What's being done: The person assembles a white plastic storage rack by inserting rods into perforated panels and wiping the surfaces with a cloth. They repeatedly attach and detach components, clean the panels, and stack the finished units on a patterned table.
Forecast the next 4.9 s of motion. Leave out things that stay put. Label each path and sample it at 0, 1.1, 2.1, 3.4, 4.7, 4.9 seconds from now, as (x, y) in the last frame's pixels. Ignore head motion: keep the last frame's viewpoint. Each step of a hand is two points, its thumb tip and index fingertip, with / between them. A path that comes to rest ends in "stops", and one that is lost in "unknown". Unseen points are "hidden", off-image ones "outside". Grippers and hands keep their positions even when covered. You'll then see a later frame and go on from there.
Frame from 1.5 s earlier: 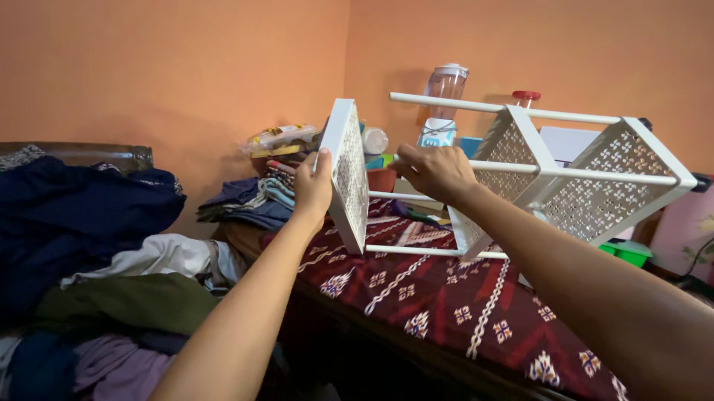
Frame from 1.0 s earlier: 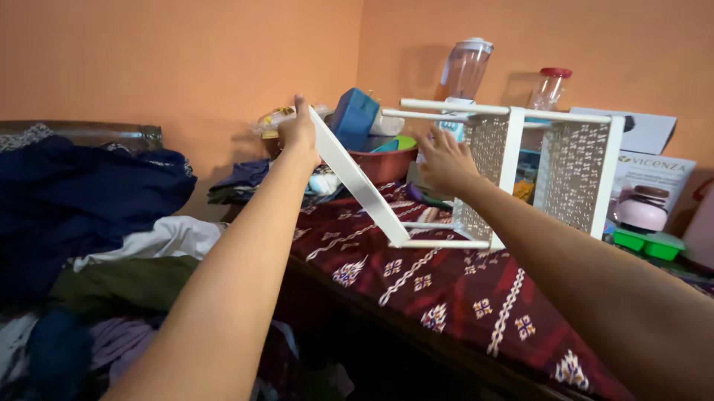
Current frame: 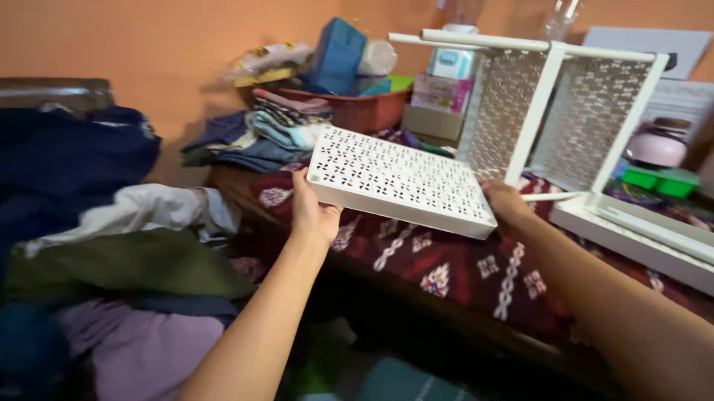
white perforated plastic tray: (399, 182) (520, 247) (544, 225) (407, 184) (429, 202) (410, 205)
green checked cloth: hidden outside (469, 181) (427, 131) (476, 154) (484, 157)
left hand: (304, 168)/(325, 160) (440, 217)/(451, 220) (437, 184)/(466, 189) (328, 178)/(332, 147) (398, 151)/(387, 165) (484, 168)/(444, 186)
right hand: (479, 187)/(469, 186) outside (478, 201)/(474, 185) (401, 92)/(408, 122) (488, 162)/(505, 192) (494, 136)/(496, 161)

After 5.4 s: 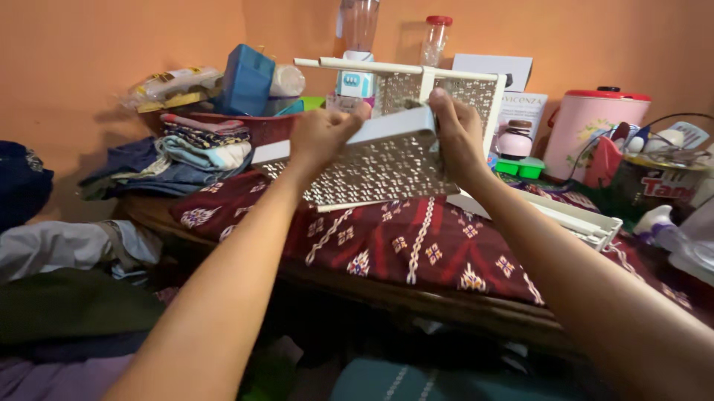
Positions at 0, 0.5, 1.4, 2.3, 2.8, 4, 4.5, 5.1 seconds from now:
white perforated plastic tray: (363, 159) (400, 138) (432, 170) (406, 182) (426, 180) (422, 193) (444, 165) (452, 245)
green checked cloth: (441, 139) (484, 99) (511, 92) (365, 134) (427, 140) (502, 192) (517, 159) (454, 231)
left hand: (367, 112)/(349, 146) (350, 85)/(373, 134) (381, 152)/(381, 166) (339, 166)/(352, 168) (323, 173)/(358, 174) (348, 188)/(376, 193) (366, 158)/(378, 167) (364, 197)/(355, 198)
right hand: (446, 101)/(433, 128) (447, 75)/(446, 101) (545, 72)/(516, 70) (387, 142)/(384, 145) (379, 154)/(365, 128) (493, 191)/(501, 171) (499, 172)/(512, 144) (440, 213)/(440, 206)

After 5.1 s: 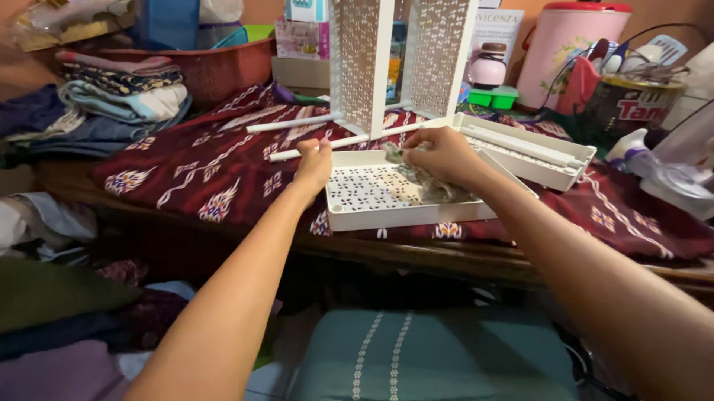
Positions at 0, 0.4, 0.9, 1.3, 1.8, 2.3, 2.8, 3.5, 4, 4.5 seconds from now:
white perforated plastic tray: (422, 189) (442, 190) (431, 190) (430, 192) (439, 146) (441, 140) (438, 135) (431, 141) (426, 143) (423, 143)
green checked cloth: (424, 176) (367, 199) (365, 197) (380, 206) (355, 182) (376, 188) (384, 187) (598, 185) (593, 177) (569, 159)
left hand: (324, 145)/(315, 147) (327, 158)/(322, 147) (318, 162)/(315, 148) (321, 154)/(311, 148) (341, 96)/(329, 75) (340, 99)/(337, 100) (333, 121)/(339, 121) (338, 123)/(342, 129) (336, 125)/(337, 118) (337, 124)/(334, 111)
right hand: (408, 157)/(408, 149) (339, 173)/(339, 171) (333, 179)/(328, 175) (339, 209)/(335, 207) (356, 194)/(351, 192) (378, 194)/(376, 193) (393, 196)/(387, 193) (507, 207)/(506, 197) (519, 184)/(521, 177) (507, 156)/(512, 148)

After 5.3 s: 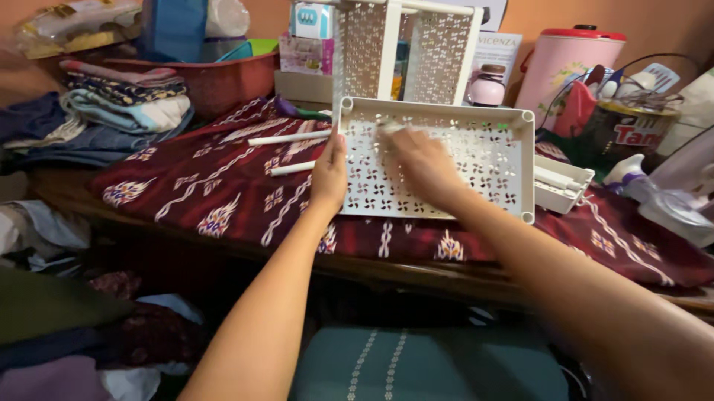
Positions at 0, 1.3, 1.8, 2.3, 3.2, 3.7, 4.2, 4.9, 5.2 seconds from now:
white perforated plastic tray: (435, 159) (439, 164) (446, 165) (430, 165) (448, 142) (405, 137) (398, 160) (409, 158) (418, 138)
green checked cloth: (393, 139) (397, 147) (380, 129) (492, 172) (549, 168) (493, 137) (390, 148) (410, 100) (423, 112)
left hand: (342, 139)/(340, 126) (344, 142)/(341, 132) (349, 141)/(348, 135) (344, 143)/(343, 136) (319, 128)/(342, 141) (337, 106)/(367, 110) (339, 131)/(364, 135) (348, 135)/(369, 136) (359, 108)/(378, 114)
right hand: (409, 158)/(392, 133) (401, 139)/(405, 123) (393, 132)/(390, 122) (497, 158)/(501, 155) (495, 155)/(500, 161) (488, 108)/(500, 103) (396, 160)/(384, 144) (420, 113)/(412, 93) (414, 86)/(402, 73)

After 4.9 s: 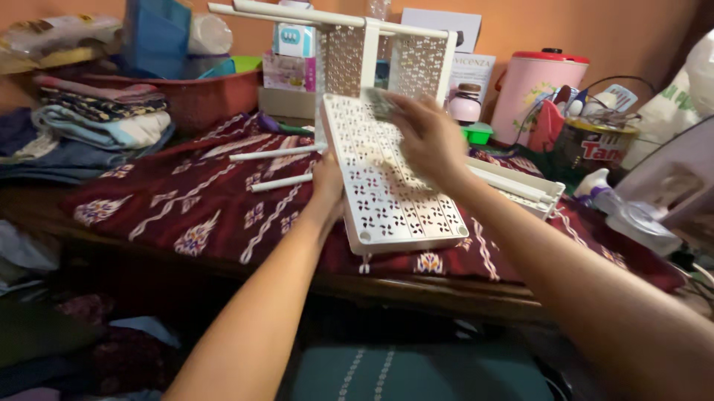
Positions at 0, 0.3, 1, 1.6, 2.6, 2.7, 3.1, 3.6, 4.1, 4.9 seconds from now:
white perforated plastic tray: (390, 173) (399, 154) (388, 158) (379, 154) (499, 149) (492, 159) (481, 161) (494, 167) stops
green checked cloth: (390, 117) (403, 128) (473, 135) (469, 177) (595, 236) (594, 233) (545, 236) (482, 213) (498, 213) (498, 213)
white plastic rod: (290, 182) (290, 182) (290, 182) (290, 182) (290, 182) (290, 182) (290, 182) (290, 182) (319, 174) (297, 191)
left hand: (331, 150)/(352, 151) (342, 125)/(361, 130) (334, 125)/(353, 126) (317, 126)/(338, 128) (474, 166)/(483, 161) (473, 174)/(477, 167) (475, 180)/(483, 169) (422, 155)/(422, 140) (304, 176)/(305, 169) (345, 168)/(342, 172)
right hand: (400, 129)/(392, 111) (394, 104)/(382, 92) (461, 116)/(440, 96) (461, 135)/(449, 130) (585, 169)/(585, 190) (594, 165)/(590, 188) (531, 186)/(535, 210) (429, 191)/(432, 182) (362, 149)/(374, 131) (351, 147)/(366, 132)

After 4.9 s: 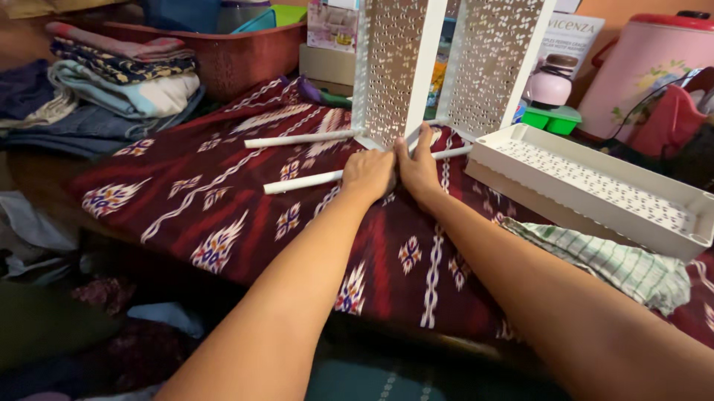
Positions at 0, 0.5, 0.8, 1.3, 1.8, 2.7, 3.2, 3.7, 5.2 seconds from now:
green checked cloth: (602, 262) (602, 262) (602, 262) (602, 262) (602, 262) (490, 183) (481, 184) (474, 179) (545, 219)
white plastic rod: (329, 177) (329, 179) (333, 178) (326, 184) (345, 171) (440, 181) (485, 174) (484, 148) (457, 164)
white plastic rack frame with shelves: (435, 67) (433, 68) (438, 69) (446, 76) (443, 85) stops
left hand: (388, 164)/(384, 168) (388, 161)/(386, 164) (386, 163)/(385, 164) (409, 184)/(382, 175) (413, 174)/(407, 165) (443, 231)/(438, 229) (461, 243)/(465, 220) (461, 193)/(469, 176) (448, 156)/(428, 173)
right hand: (399, 139)/(420, 120) (401, 140)/(420, 123) (402, 142)/(424, 124) (417, 145)/(435, 132) (466, 188)/(446, 178) (509, 152)/(530, 125) (562, 139)/(511, 131) (501, 149)/(471, 149) (604, 149)/(555, 150)

